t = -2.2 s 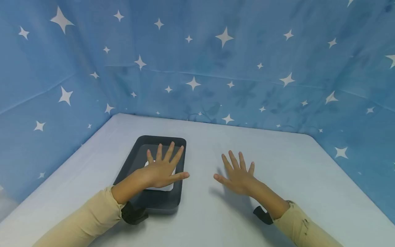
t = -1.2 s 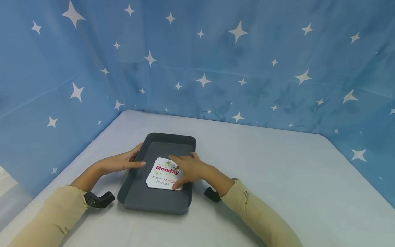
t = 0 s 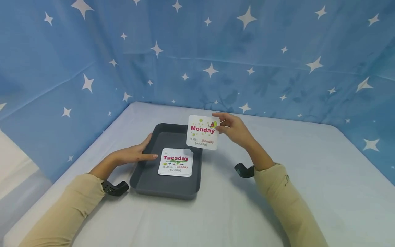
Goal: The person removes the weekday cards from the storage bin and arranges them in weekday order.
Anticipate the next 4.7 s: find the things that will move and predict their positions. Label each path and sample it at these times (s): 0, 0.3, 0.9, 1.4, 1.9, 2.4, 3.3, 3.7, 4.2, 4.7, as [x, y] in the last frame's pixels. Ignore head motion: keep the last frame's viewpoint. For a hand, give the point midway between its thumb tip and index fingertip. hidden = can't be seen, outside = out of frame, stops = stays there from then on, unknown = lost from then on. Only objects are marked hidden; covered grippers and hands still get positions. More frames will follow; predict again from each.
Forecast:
Monday card: [203, 132] [216, 128] [223, 137] [225, 139] [224, 143] [224, 145] stops
right hand: [216, 121] [229, 117] [235, 126] [237, 131] [236, 137] [235, 140] [232, 143] [231, 143] [208, 137] [182, 156]

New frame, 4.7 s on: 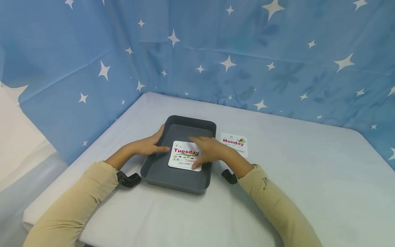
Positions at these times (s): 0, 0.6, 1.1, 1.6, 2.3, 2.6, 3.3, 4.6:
Tuesday card: [186, 156] [186, 156] [187, 156] [187, 156] [190, 147] [189, 146] [207, 132] [268, 147]
right hand: [193, 150] [194, 153] [194, 154] [194, 154] [194, 147] [196, 139] [220, 123] [278, 139]

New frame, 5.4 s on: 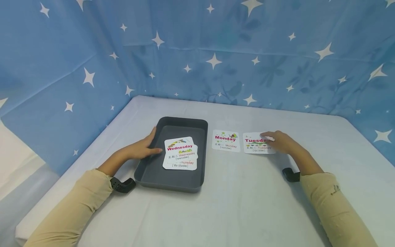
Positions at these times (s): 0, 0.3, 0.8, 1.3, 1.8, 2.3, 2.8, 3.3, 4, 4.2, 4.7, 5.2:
Wednesday card: [180, 149] [180, 149] [180, 149] [180, 149] [180, 149] [180, 149] [181, 150] [179, 150] [183, 133] [184, 133] [220, 128] [263, 134]
right hand: [267, 139] [265, 142] [265, 144] [265, 144] [229, 134] [204, 133] [184, 147] [183, 147] [191, 126] [194, 121] [231, 120] [279, 124]

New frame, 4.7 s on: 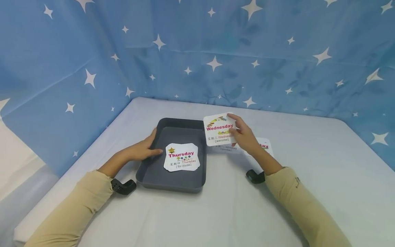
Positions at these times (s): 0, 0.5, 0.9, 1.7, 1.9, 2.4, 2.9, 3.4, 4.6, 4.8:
Wednesday card: [220, 130] [264, 135] [288, 142] [292, 147] [293, 149] [292, 150] stops
Thursday card: [181, 157] [181, 157] [181, 157] [181, 157] [181, 157] [181, 157] [181, 157] [181, 157] [190, 145] [202, 146]
right hand: [232, 122] [278, 126] [301, 131] [306, 140] [307, 142] [308, 143] unknown

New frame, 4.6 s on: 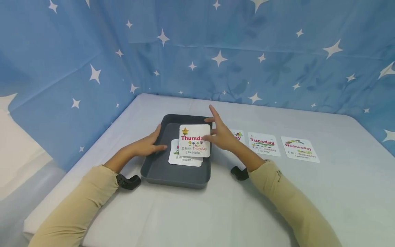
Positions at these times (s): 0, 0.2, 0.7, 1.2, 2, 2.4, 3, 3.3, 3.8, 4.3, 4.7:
Thursday card: [195, 141] [207, 142] [229, 157] [231, 163] stops
right hand: [208, 121] [220, 122] [239, 144] [240, 154] [241, 158] [241, 158] [236, 151] [211, 137] [189, 147] [189, 152] [189, 153]

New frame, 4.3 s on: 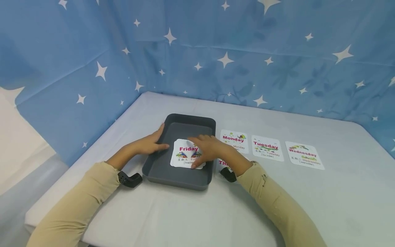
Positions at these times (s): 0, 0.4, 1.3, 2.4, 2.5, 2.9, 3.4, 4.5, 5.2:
Friday card: [188, 154] [188, 153] [197, 141] [262, 162] [268, 164] [272, 170] [272, 174] stops
right hand: [192, 152] [191, 154] [203, 150] [268, 170] [274, 172] [277, 178] [276, 184] [277, 185] [277, 177]

